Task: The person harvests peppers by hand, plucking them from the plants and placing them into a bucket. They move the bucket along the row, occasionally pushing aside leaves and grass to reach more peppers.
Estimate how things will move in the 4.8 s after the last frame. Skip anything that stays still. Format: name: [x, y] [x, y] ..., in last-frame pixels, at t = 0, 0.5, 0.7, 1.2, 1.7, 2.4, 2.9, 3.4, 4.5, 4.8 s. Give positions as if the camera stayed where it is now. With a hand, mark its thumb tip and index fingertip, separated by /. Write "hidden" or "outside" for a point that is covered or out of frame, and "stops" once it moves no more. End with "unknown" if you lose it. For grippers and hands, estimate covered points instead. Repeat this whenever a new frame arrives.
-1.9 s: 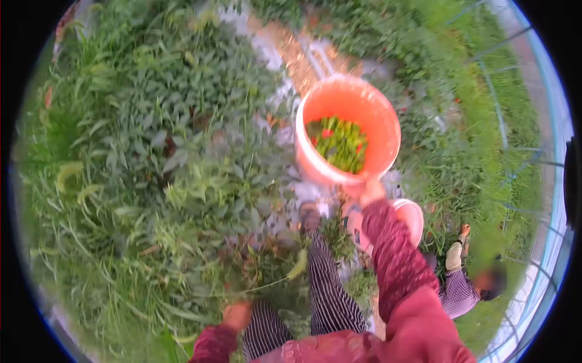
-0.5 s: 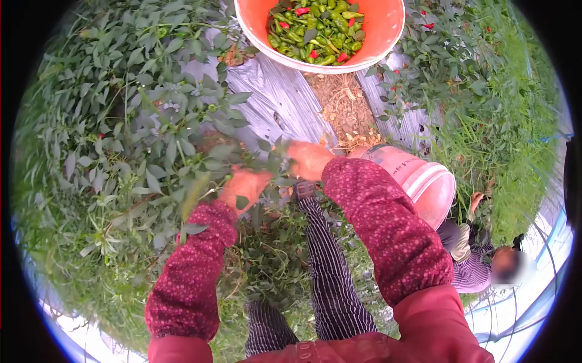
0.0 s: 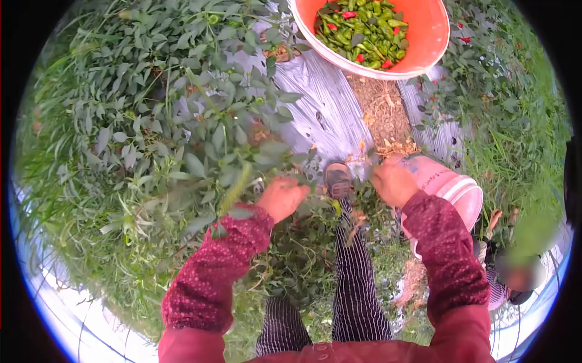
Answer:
handful of green and red peppers: hidden hidden hidden hidden hidden hidden hidden [247, 212] [237, 237] [224, 239]
left hand: [295, 200]/[300, 195] [305, 225]/[313, 196] [296, 226]/[296, 218] [274, 231]/[274, 225] [278, 219]/[286, 199] [291, 214]/[299, 197] [221, 160]/[218, 154] [253, 252]/[247, 240] [236, 239]/[230, 228] [230, 238]/[228, 229]
right hand: [374, 178]/[377, 180] [309, 212]/[310, 214] [301, 226]/[306, 228] [298, 185]/[294, 174] [289, 191]/[292, 180] [303, 264]/[296, 259] [273, 265]/[274, 256] [258, 228]/[256, 229] [244, 249]/[246, 244] [246, 248]/[246, 242]

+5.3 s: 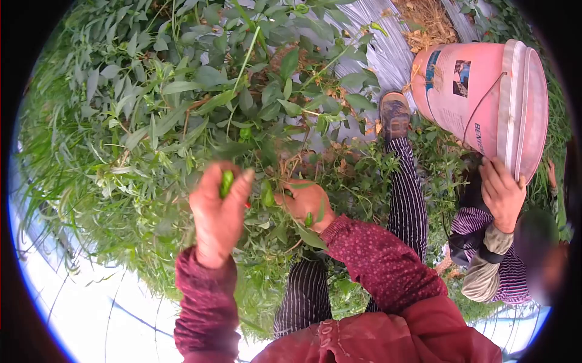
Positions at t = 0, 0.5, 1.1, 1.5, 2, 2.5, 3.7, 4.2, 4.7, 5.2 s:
handful of green and red peppers: [226, 183] [274, 197] [276, 254] [240, 130] [216, 157] [193, 186] [244, 168] [243, 201] [253, 206] [251, 219]
handful of green peppers: hidden hidden hidden hidden hidden hidden [318, 165] [293, 199] hidden hidden
left hand: [247, 173]/[238, 175] [284, 203]/[273, 190] [290, 245]/[280, 244] [242, 140]/[235, 122] [230, 161]/[229, 155] [213, 188]/[213, 182] [247, 154]/[242, 145] [241, 206]/[243, 192] [246, 208]/[260, 194] [259, 228]/[265, 215]
right hand: [277, 197]/[280, 185] [282, 198]/[282, 184] [279, 198]/[282, 185] [270, 196]/[278, 191] [269, 201]/[271, 189] [272, 200]/[273, 186] [320, 141]/[305, 154] [290, 175]/[286, 176] [245, 178]/[247, 172] [243, 171]/[241, 169]

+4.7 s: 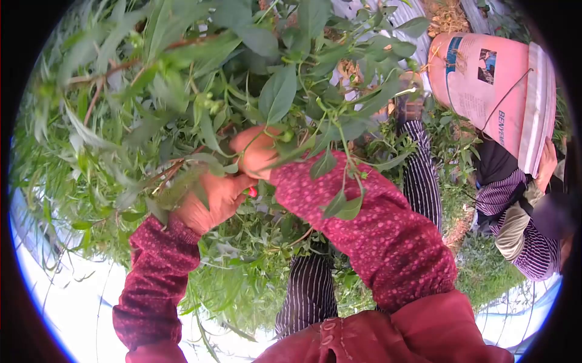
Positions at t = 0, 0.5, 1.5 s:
handful of green and red peppers: [250, 191] [247, 207] [239, 198]
left hand: [240, 193]/[259, 175] [258, 220]/[266, 202] [237, 191]/[250, 196]
right hand: [240, 157]/[242, 149] [238, 146]/[235, 145] [240, 261]/[239, 237]

